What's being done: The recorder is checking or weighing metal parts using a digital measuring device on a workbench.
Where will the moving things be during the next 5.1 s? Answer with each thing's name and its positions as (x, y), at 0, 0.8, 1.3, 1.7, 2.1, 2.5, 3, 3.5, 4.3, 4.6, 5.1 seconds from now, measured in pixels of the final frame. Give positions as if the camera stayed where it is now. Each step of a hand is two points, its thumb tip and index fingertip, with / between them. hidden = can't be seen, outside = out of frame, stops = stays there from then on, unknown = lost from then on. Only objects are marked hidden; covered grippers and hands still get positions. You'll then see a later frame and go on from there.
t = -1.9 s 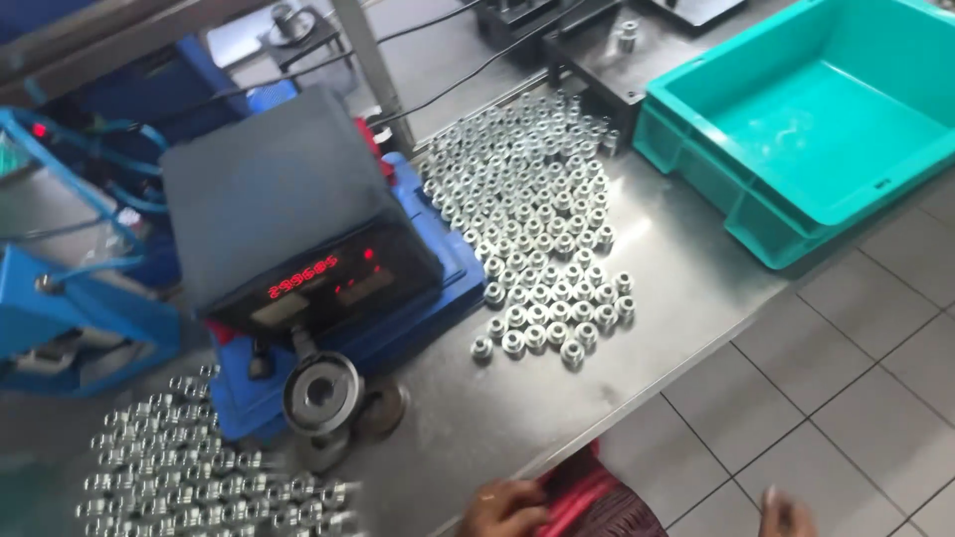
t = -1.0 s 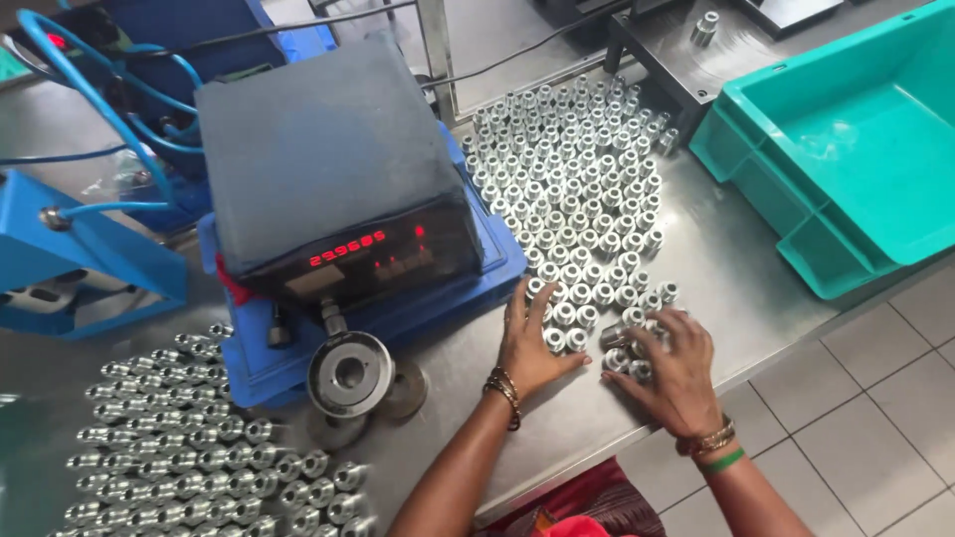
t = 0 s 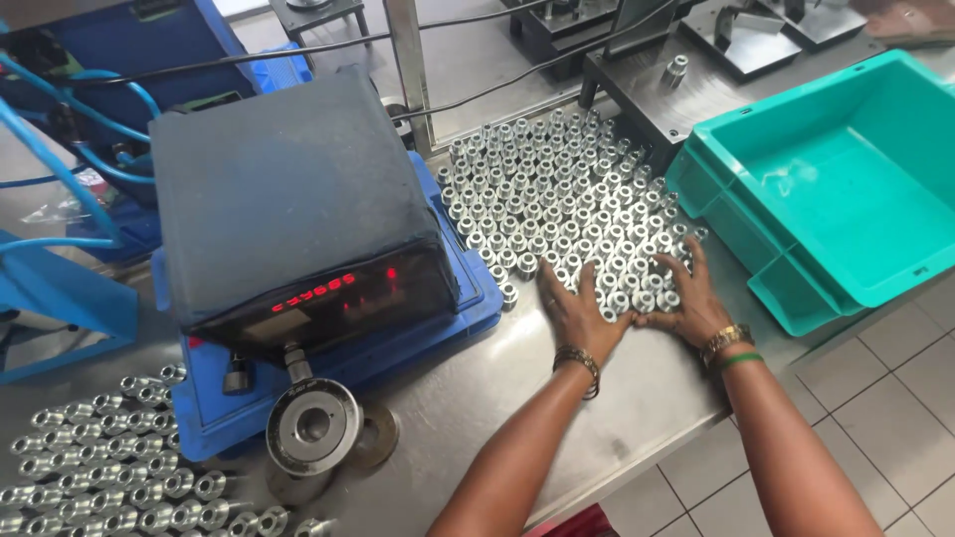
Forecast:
silver metal fitting: hidden outside (367, 534) (278, 462) (272, 451) (267, 458) (269, 457) (285, 440) (280, 440) (302, 433) (503, 387)
silver metal fitting: hidden hidden outside outside outside outside outside outside outside (261, 497) (301, 415)
left hand: (636, 316)/(589, 264) outside outside outside outside outside outside outside outside (284, 500)/(251, 487) (321, 422)/(294, 403)
right hand: (637, 328)/(659, 254) outside/(376, 516) outside/(372, 499) (313, 453)/(295, 415) (306, 441)/(285, 408) (312, 441)/(279, 419) (312, 440)/(280, 415) (314, 429)/(304, 407) (303, 434)/(303, 411) (336, 421)/(333, 395) (507, 374)/(514, 354)

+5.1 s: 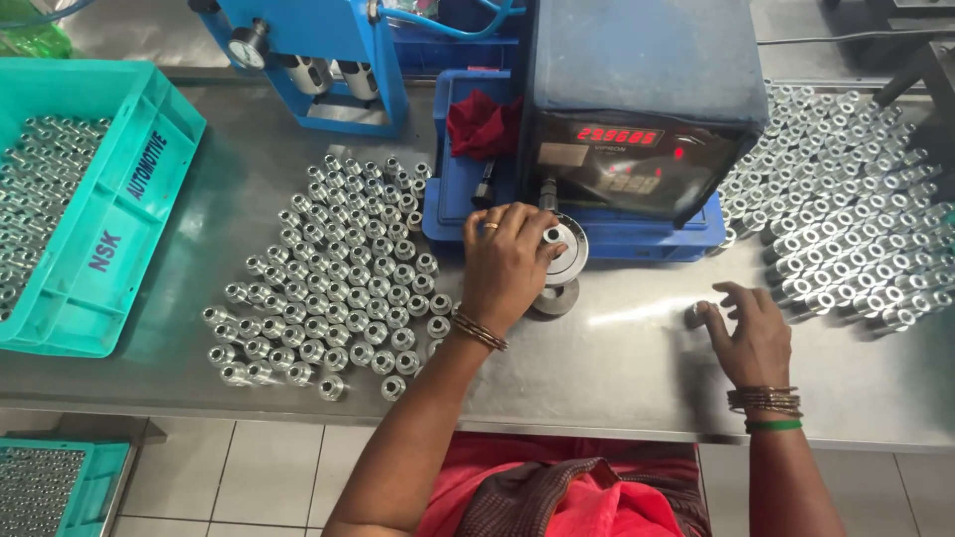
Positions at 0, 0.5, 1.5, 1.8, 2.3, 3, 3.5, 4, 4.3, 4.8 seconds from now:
silver metal fitting: (697, 313) (735, 285) (735, 285) (735, 285) (735, 285) (735, 285) (735, 285) (735, 285) (735, 285) hidden
silver metal fitting: (554, 236) (547, 244) (548, 247) (554, 244) (662, 325) (753, 281) stops
silver metal fitting: hidden hidden (483, 371) (508, 309) (561, 242) (552, 246) (543, 244) (544, 240) (540, 237) (643, 242)
left hand: (565, 249)/(553, 224) (517, 319)/(504, 298) (483, 377)/(488, 358) (512, 312)/(507, 295) (562, 245)/(566, 224) (473, 333)/(473, 318) outside (554, 452)/(567, 428) (581, 428)/(570, 424) (467, 335)/(464, 309)
right hand: (701, 306)/(715, 293) (604, 266)/(606, 241) (540, 257)/(551, 239) (553, 250)/(564, 229) (665, 325)/(673, 313) (560, 259)/(557, 228) (541, 254)/(547, 237) (545, 249)/(546, 228) (535, 250)/(546, 230) (639, 249)/(654, 225)

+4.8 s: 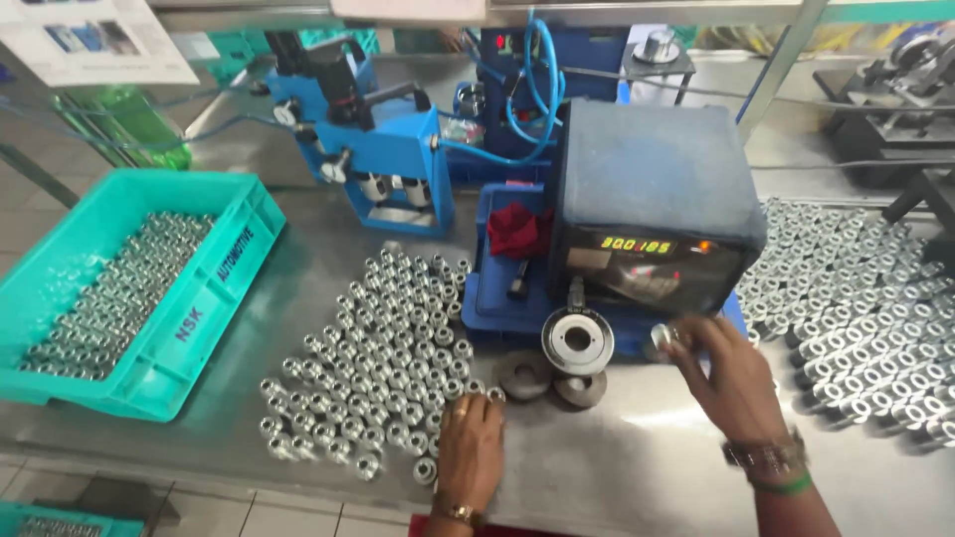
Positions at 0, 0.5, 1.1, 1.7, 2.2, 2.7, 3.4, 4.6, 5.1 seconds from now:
silver metal fitting: (662, 339) (693, 403) (683, 405) (713, 377) stops
silver metal fitting: (494, 397) (554, 367) (575, 331) (578, 333) (581, 332) (580, 333) (737, 401) (676, 405) (738, 429)
silver metal fitting: hidden hidden hidden hidden (487, 453) (496, 459) (558, 379) (577, 336) (581, 330)
left hand: (500, 421)/(498, 396) (548, 373)/(541, 352) (582, 337)/(580, 316) (545, 399)/(538, 378) (489, 462)/(487, 434) (498, 464)/(493, 448) (552, 384)/(545, 363) (590, 340)/(583, 319) (579, 358)/(583, 331)
right hand: (661, 346)/(673, 325) (688, 381)/(702, 364) (668, 391)/(675, 378) (610, 360)/(613, 329) (589, 341)/(586, 323) (582, 344)/(580, 324) (746, 398)/(752, 383) (676, 428)/(680, 404) (608, 386)/(606, 358)

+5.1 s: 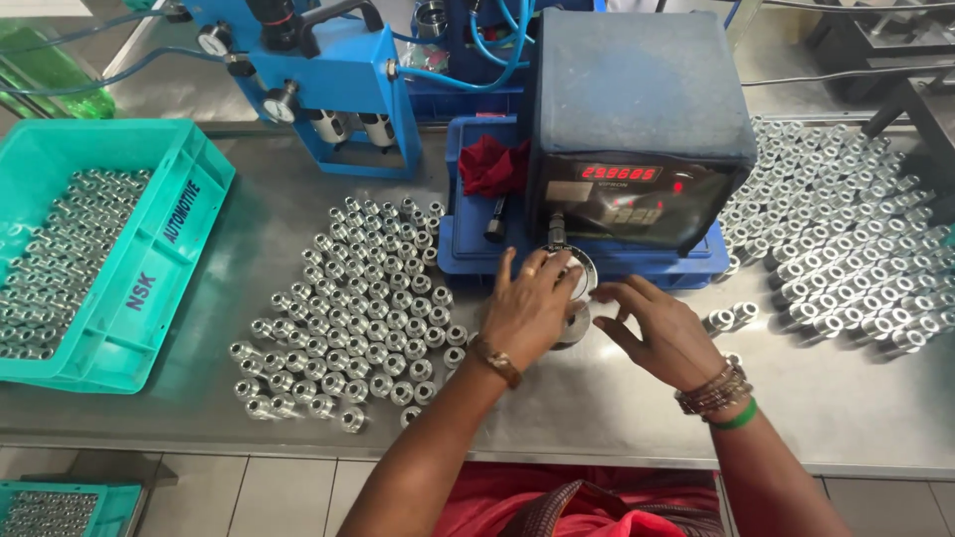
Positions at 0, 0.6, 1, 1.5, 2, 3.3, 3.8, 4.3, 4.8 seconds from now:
silver metal fitting: (569, 273) (567, 278) (563, 276) (637, 300) (651, 375) (651, 375) (674, 340) stops
silver metal fitting: hidden (470, 431) (480, 411) (571, 279) (566, 279) (564, 279) (632, 364) hidden hidden
silver metal fitting: hidden hidden hidden hidden hidden (510, 322) (570, 281) (567, 282) (563, 286)
left hand: (566, 302)/(571, 274) (470, 438)/(472, 419) (484, 424)/(478, 405) (576, 288)/(569, 271) (572, 303)/(572, 276) (513, 324)/(501, 305) (583, 287)/(577, 266) (494, 374)/(486, 350) (489, 356)/(486, 338)
right hand: (598, 330)/(595, 301) (569, 289)/(568, 272) (558, 288)/(562, 270) (637, 310)/(645, 284) (652, 341)/(655, 320) (562, 285)/(574, 265) (634, 365)/(641, 349) (568, 295)/(566, 271) (554, 293)/(568, 280)

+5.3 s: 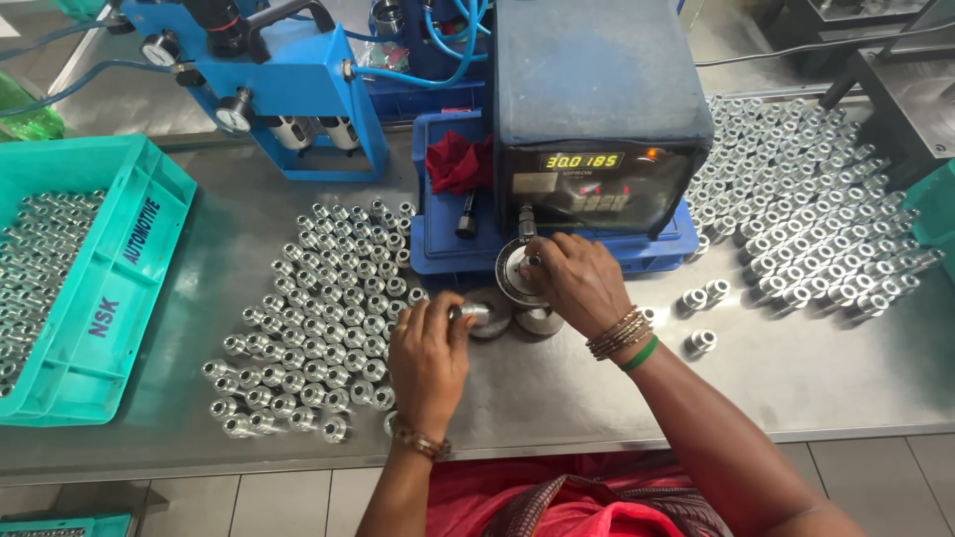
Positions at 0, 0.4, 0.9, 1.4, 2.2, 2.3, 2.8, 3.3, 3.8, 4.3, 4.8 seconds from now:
silver metal fitting: (530, 264) (534, 267) (596, 344) (617, 327) hidden hidden hidden hidden hidden hidden hidden
silver metal fitting: (472, 312) (507, 263) (527, 271) (540, 265) (524, 267) (522, 268) (520, 271) (644, 346) (664, 337) stops
silver metal fitting: hidden hidden hidden hidden hidden hidden hidden (448, 408) (524, 280) (520, 272) (512, 270)
left hand: (472, 308)/(457, 303) (522, 260)/(504, 251) (540, 272)/(522, 254) (547, 300)/(542, 273) (454, 411)/(444, 386) (447, 412)/(434, 385) (427, 413)/(434, 386) (455, 414)/(448, 392) (540, 290)/(519, 265) (535, 322)/(510, 267) (428, 442)/(418, 422)
right hand: (526, 272)/(536, 256) (534, 277)/(535, 253) (617, 354)/(602, 324) (609, 351)/(611, 329) (534, 283)/(531, 253) (526, 279)/(528, 256) (525, 278)/(532, 259) (650, 348)/(658, 331) (648, 329)/(654, 309) (638, 330)/(643, 307) (521, 279)/(515, 259)

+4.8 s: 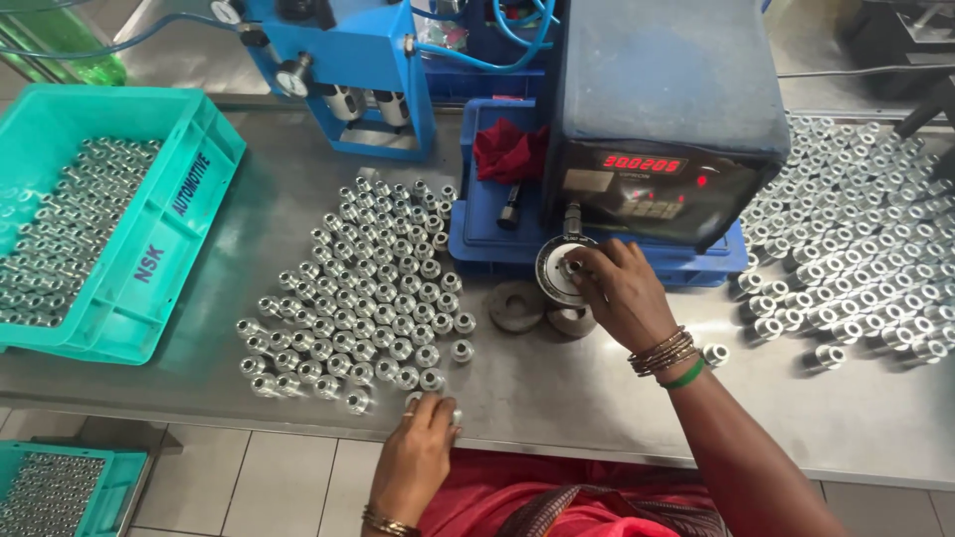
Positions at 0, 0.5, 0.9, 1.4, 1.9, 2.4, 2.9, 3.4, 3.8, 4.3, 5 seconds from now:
silver metal fitting: (571, 265) (579, 267) (607, 255) (671, 362) hidden hidden hidden (667, 362) stops
silver metal fitting: (451, 415) (500, 393) (549, 296) (584, 264) (580, 269) (577, 268) (577, 265) (662, 327) (682, 318) stops
silver metal fitting: hidden hidden hidden hidden hidden (470, 346) (504, 332) (585, 267) (587, 265) (579, 265) (577, 266)
left hand: (458, 426)/(450, 405) (506, 403)/(498, 385) (560, 300)/(546, 283) (598, 273)/(593, 247) (516, 355)/(497, 322) (475, 366)/(469, 337) (498, 341)/(499, 323) (589, 268)/(595, 249) (585, 271)/(598, 251) (579, 269)/(592, 244) (465, 359)/(454, 344)
right hand: (575, 277)/(573, 255) (573, 276)/(580, 255) (603, 269)/(616, 243) (678, 360)/(685, 343) (594, 290)/(596, 253) (576, 281)/(585, 263) (576, 271)/(585, 254) (662, 331)/(669, 313) (653, 303)/(665, 283) (611, 281)/(613, 260) (584, 282)/(571, 252)

